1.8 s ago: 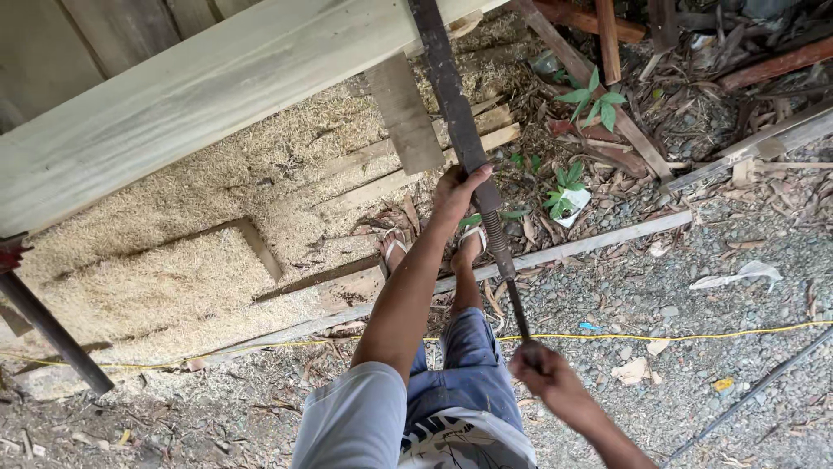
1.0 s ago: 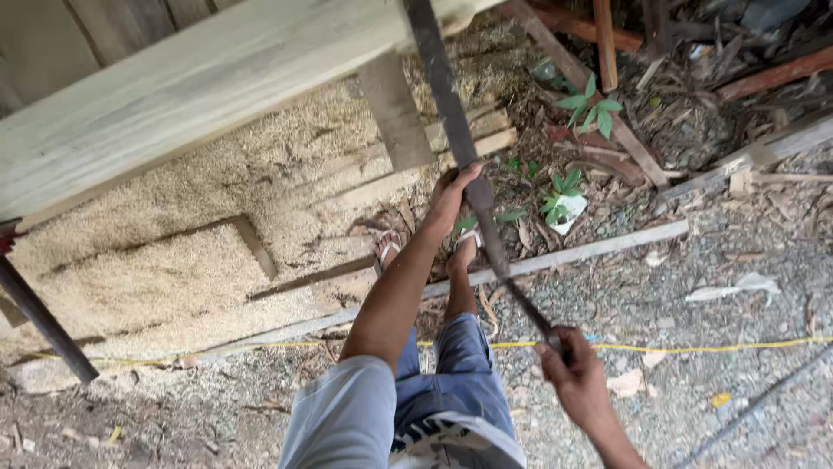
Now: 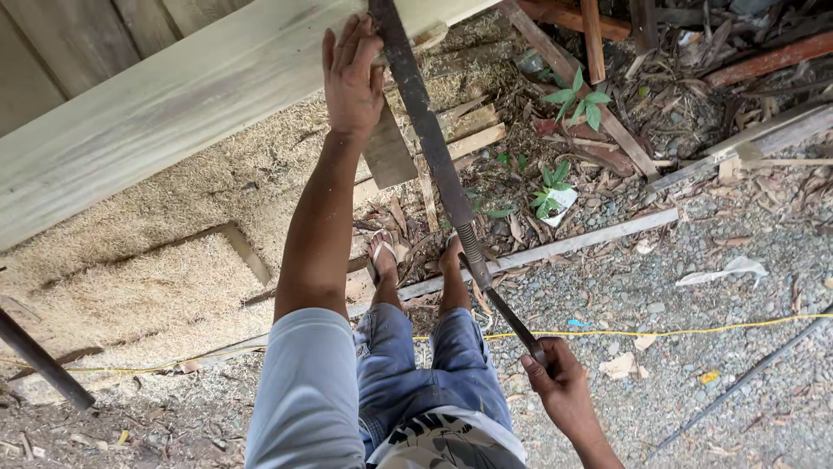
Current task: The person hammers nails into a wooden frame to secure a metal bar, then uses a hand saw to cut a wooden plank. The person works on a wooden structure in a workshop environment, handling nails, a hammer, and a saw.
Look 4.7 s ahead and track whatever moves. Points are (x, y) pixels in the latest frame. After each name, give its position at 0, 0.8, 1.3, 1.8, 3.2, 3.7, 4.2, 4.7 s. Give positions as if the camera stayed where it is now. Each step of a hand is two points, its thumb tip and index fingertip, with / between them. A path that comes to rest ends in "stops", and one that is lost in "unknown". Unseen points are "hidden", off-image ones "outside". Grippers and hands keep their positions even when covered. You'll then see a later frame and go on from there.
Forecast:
metal bar clamp with crank handle: (452, 193) (442, 186) (441, 188) (445, 188) hidden hidden hidden (474, 173)
long narrow wood scrap: (428, 202) (428, 202) (428, 202) (428, 202) (428, 202) (425, 169) (406, 237) (361, 182)
left hand: (375, 59)/(379, 42) (382, 56)/(425, 24) (385, 42)/(439, 25) (386, 48)/(432, 26) (423, 200)/(422, 196) (426, 166)/(427, 175) (411, 240)/(401, 222) (375, 186)/(363, 167)
right hand: (525, 358)/(532, 359) (541, 350)/(548, 343) (544, 347)/(548, 339) (560, 344)/(560, 331) unknown

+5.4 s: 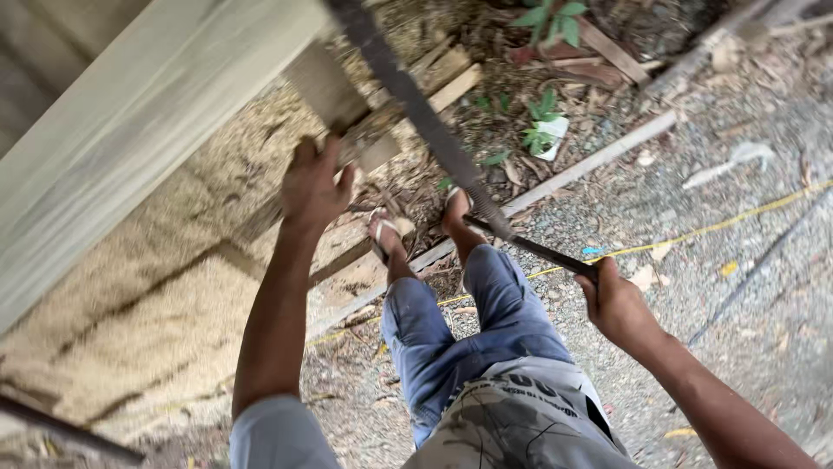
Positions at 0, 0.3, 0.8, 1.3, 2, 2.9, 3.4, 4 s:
metal bar clamp with crank handle: (449, 154) (437, 148) (449, 157) (436, 134) (463, 177) (421, 129) stops
long narrow wood scrap: (325, 163) (311, 219) (363, 314) (319, 233) (297, 192) stops
left hand: (347, 173)/(333, 145) (347, 234)/(330, 224) (364, 332)/(350, 320) (347, 307)/(318, 293) (441, 394)/(446, 395) (306, 325)/(307, 331) (498, 336)/(488, 331) (614, 253)/(607, 255)
right hand: (579, 283)/(596, 277) (576, 278)/(591, 273) (578, 271)/(594, 269) (585, 270)/(602, 271) (579, 262)/(592, 267) (584, 388)/(573, 396) (623, 362)/(610, 362) outside

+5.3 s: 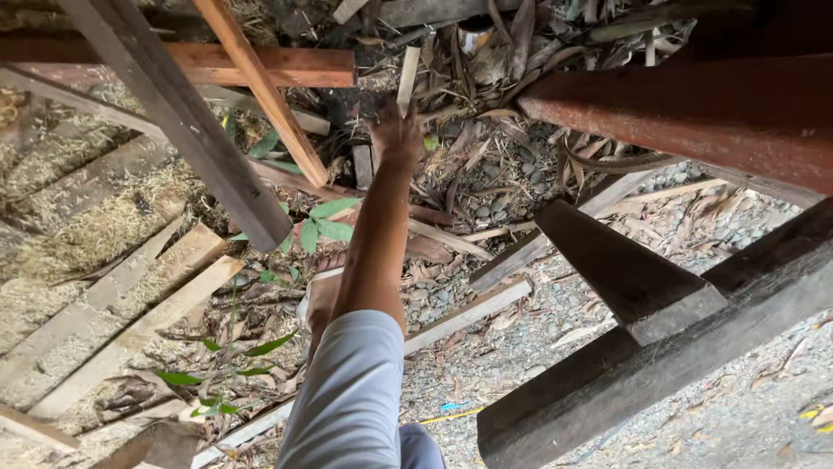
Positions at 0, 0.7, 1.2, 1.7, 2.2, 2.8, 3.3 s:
short yellowish wood block: (407, 81) (403, 289) outside outside outside outside outside
left hand: (424, 132)/(408, 100) (385, 311)/(387, 283) outside outside outside outside outside

